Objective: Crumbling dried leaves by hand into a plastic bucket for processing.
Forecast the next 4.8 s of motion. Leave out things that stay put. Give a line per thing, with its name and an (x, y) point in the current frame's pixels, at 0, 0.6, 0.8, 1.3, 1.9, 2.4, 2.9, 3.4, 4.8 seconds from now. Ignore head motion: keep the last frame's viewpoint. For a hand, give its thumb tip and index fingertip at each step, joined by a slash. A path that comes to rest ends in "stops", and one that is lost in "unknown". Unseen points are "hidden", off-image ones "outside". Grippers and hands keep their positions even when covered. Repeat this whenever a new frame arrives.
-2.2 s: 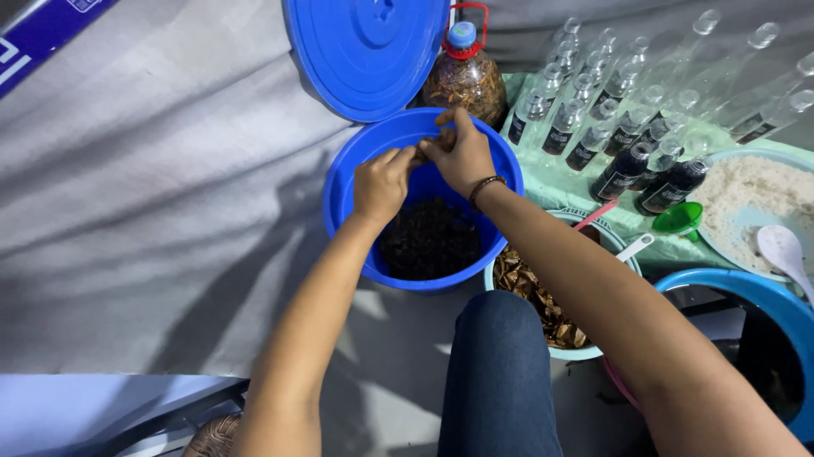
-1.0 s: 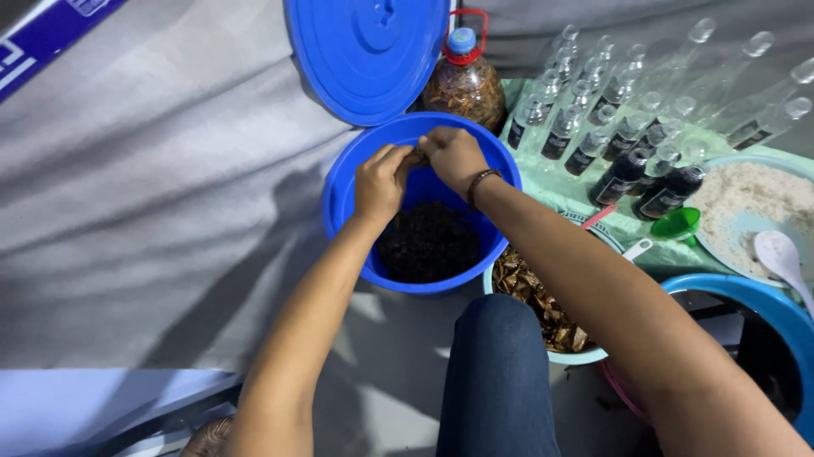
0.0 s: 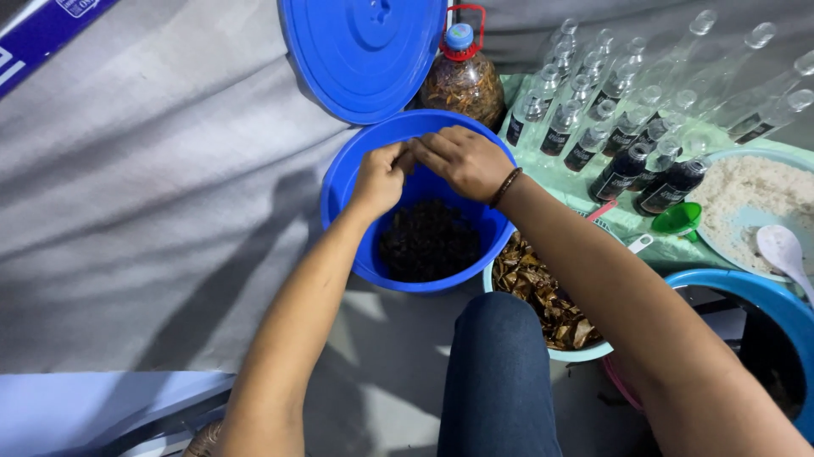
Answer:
small clump of dried brown leaves: (407, 156) (415, 150) (405, 146) (410, 154) (419, 145) (407, 148) (419, 146) (425, 157) (405, 175)
left hand: (413, 153)/(419, 164) (414, 147)/(414, 156) (401, 145)/(406, 151) (404, 151)/(411, 149) (414, 148)/(420, 145) (393, 147)/(384, 143) (413, 154)/(410, 157) (419, 158)/(418, 163) (398, 176)/(398, 177)
right hand: (426, 157)/(412, 144) (426, 137)/(414, 134) (414, 143)/(416, 135) (416, 153)/(412, 139) (423, 143)/(424, 147) (428, 150)/(411, 136) (426, 144)/(430, 134) (428, 156)/(419, 138) (465, 192)/(459, 181)

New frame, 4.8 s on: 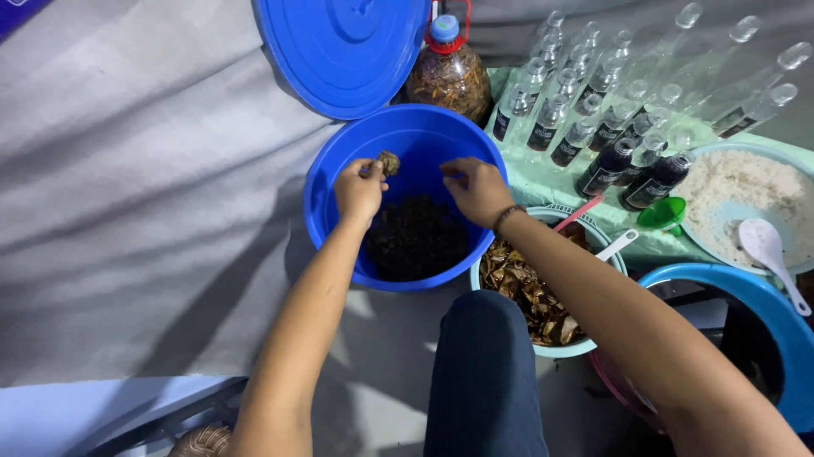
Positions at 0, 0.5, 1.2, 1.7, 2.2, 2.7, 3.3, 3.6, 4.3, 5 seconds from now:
small clump of dried brown leaves: (387, 164) (415, 207) hidden hidden hidden hidden hidden hidden hidden hidden
left hand: (379, 166)/(379, 167) (427, 209)/(415, 196) (553, 286)/(553, 266) (548, 284)/(542, 268) (550, 284)/(541, 268) (548, 285)/(543, 267) (551, 291)/(547, 274) (552, 293)/(547, 274) (568, 301)/(572, 283) (561, 307)/(567, 292)
right hand: (448, 181)/(442, 169) (566, 272)/(557, 264) outside outside outside outside outside outside outside outside

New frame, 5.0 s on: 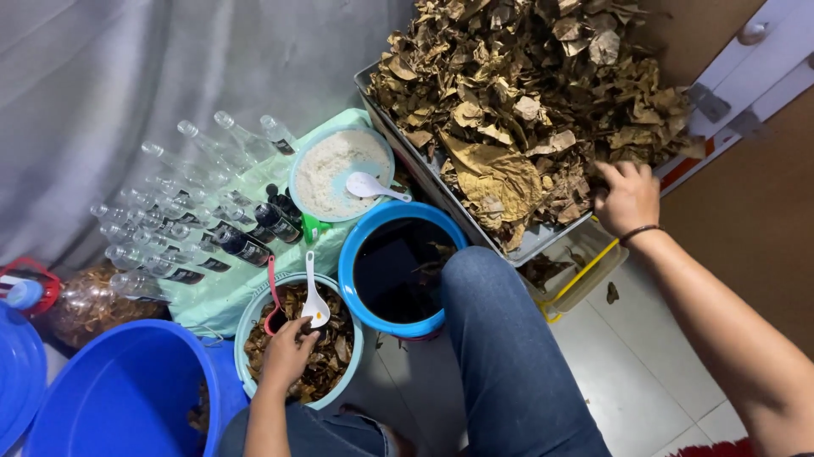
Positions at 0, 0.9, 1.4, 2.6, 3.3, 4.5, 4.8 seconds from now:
handful of dried tan leaf pieces: hidden hidden (591, 185) (550, 199) (533, 203) (520, 209) (519, 208)
left hand: (314, 337)/(310, 321) (315, 338)/(311, 322) (374, 305)/(371, 283) (535, 205)/(540, 200) (527, 197)/(528, 200) (522, 196)/(522, 196) (520, 196)/(521, 196)
right hand: (604, 194)/(599, 162) (589, 167)/(613, 174) (586, 176)/(591, 171) (564, 202)/(571, 195) (530, 216)/(530, 195) (618, 190)/(617, 177) (589, 194)/(595, 182)

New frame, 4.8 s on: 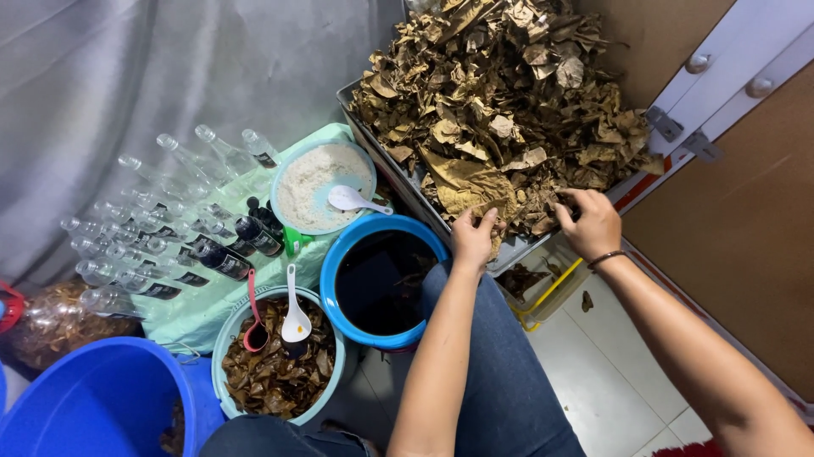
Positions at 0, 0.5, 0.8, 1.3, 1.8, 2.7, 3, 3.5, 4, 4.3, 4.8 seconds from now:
handful of dried tan leaf pieces: (492, 221) (494, 222) (493, 222) (510, 207) (501, 217) (493, 208) (492, 208) (493, 207) (500, 213) (496, 217) (488, 215)
right hand: (559, 207)/(564, 195) (554, 205)/(558, 196) (565, 201)/(567, 193) (543, 201)/(542, 195) (512, 219)/(503, 210) (556, 198)/(569, 180) (562, 198)/(565, 188) (552, 198)/(555, 190) (508, 215)/(508, 207) (510, 223)/(499, 211) (543, 190)/(543, 180)

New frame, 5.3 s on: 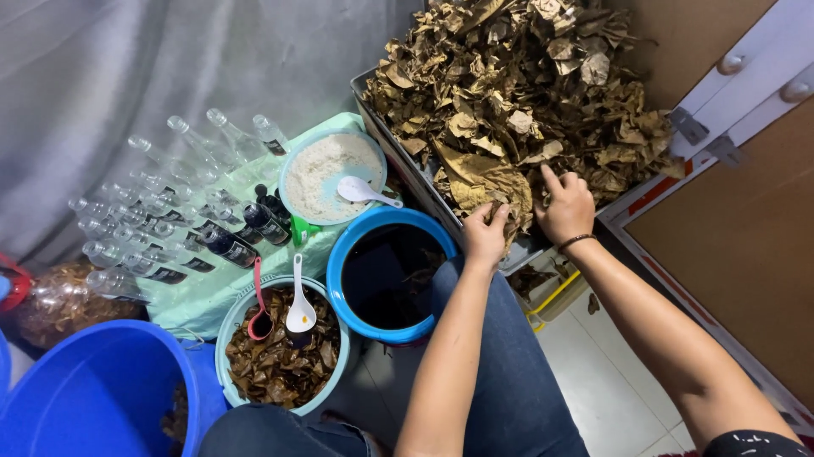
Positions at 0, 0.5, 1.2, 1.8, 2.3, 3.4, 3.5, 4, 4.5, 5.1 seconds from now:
right hand: (538, 200)/(544, 169) (536, 195)/(545, 178) (536, 192)/(538, 182) (565, 182)/(569, 177) (586, 171)/(587, 172) (514, 203)/(515, 200) (511, 203)/(511, 203) (512, 210)/(512, 205) (521, 245)/(533, 237) (536, 233)/(539, 219)

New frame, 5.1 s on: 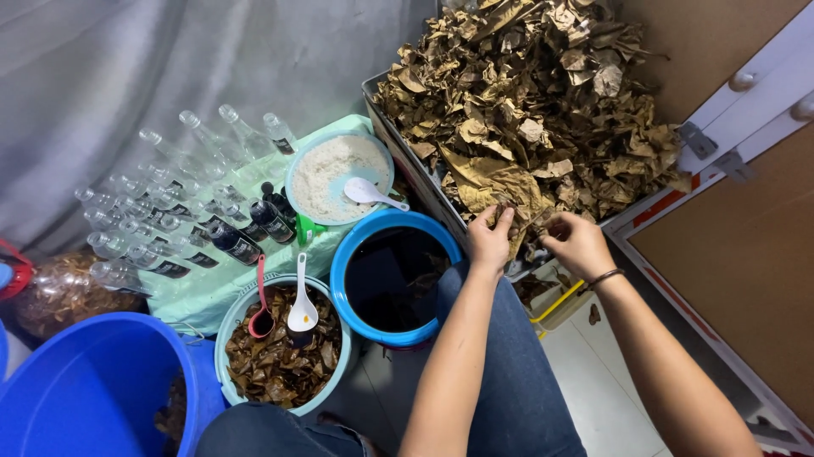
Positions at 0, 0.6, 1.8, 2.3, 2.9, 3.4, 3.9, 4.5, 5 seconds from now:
handful of dried tan leaf pieces: (506, 215) (512, 219) (493, 204) (368, 230) (159, 329) (82, 385) outside outside outside
left hand: (509, 211)/(506, 207) (510, 212)/(506, 209) (490, 215)/(491, 206) (366, 245)/(366, 212) (164, 336)/(149, 339) (107, 398)/(42, 384) outside outside/(2, 417) outside
right hand: (543, 242)/(547, 228) (544, 215)/(550, 200) (502, 211)/(504, 189) (375, 245)/(363, 222) (174, 342)/(164, 321) (81, 389)/(79, 375) (22, 421)/outside (1, 422)/(10, 404) outside

